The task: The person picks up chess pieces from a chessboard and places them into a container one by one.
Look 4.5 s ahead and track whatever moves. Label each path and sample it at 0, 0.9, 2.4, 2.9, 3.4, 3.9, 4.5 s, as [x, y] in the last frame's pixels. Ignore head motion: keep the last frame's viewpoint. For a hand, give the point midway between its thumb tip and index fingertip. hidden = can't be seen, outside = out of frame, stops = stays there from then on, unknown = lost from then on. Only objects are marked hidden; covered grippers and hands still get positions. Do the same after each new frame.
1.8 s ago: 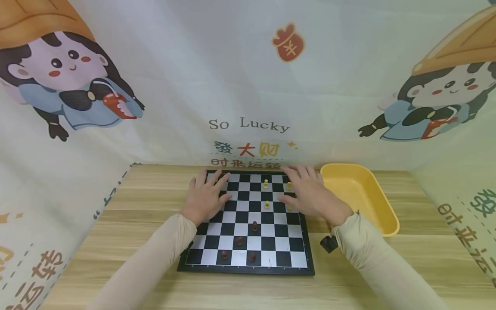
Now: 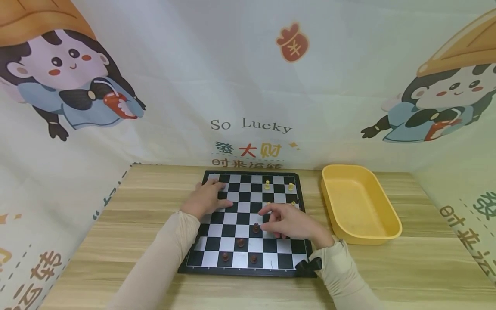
dark brown chess pawn: [257, 228] [256, 228] [258, 228] [259, 223] [264, 214] [277, 204] [293, 192]
right hand: [253, 217] [250, 225] [250, 226] [250, 223] [256, 214] [268, 205] [284, 195]

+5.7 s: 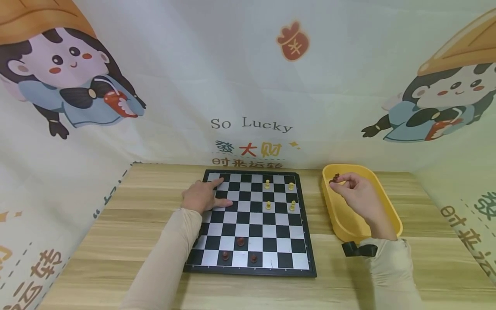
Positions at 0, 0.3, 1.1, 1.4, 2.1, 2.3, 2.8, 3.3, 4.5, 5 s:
dark brown chess pawn: [336, 177] [344, 173] [348, 171] [346, 173] [342, 181] [343, 182] [341, 186] [342, 193] hidden [342, 193]
right hand: [321, 182] [329, 178] [332, 175] [330, 177] [328, 183] [329, 184] [328, 188] [330, 189] [296, 177] [271, 195]

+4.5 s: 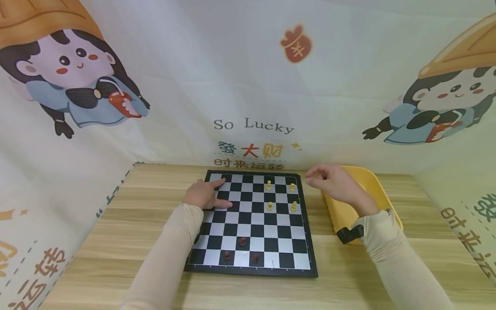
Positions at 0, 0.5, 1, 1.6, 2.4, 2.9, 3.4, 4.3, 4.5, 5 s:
right hand: [297, 178] [273, 195] [257, 214] [249, 232] [245, 245] [247, 248] [249, 253] [247, 252] stops

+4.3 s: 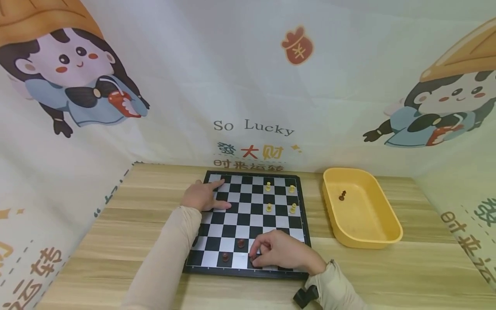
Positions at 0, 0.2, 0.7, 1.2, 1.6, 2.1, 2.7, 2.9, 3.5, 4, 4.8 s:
dark brown chess pawn: [253, 258] [254, 258] [253, 256] [264, 243] [280, 226] [301, 207] [330, 198] [337, 195] [347, 188] [351, 188] [351, 194]
right hand: [246, 254] [246, 252] [246, 250] [256, 237] [272, 222] [291, 205] [318, 197] [324, 194] [334, 188] [336, 187] [335, 191]

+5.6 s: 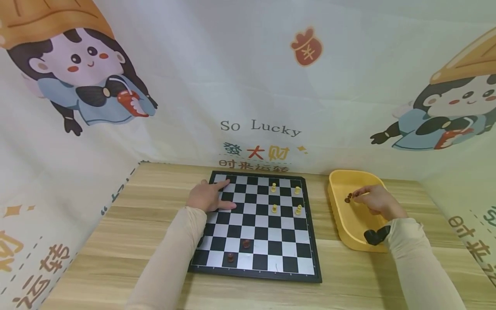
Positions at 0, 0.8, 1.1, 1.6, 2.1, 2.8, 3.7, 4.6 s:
right hand: [339, 194] [339, 196] [339, 195] [342, 188] [333, 178] [296, 188] [262, 212] [240, 234]

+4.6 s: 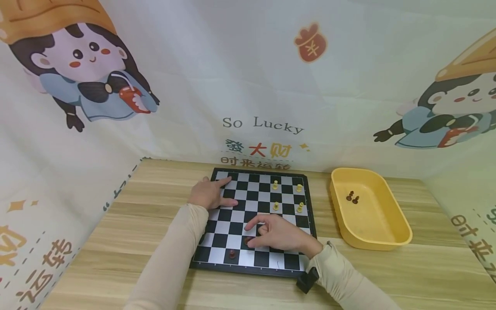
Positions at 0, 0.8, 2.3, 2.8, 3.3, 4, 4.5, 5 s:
dark brown chess pawn: [247, 241] [248, 239] [250, 241] [261, 229] [273, 220] [294, 210] [310, 197] [334, 182]
right hand: [241, 231] [243, 234] [245, 237] [255, 226] [265, 219] [285, 209] [302, 198] [321, 184]

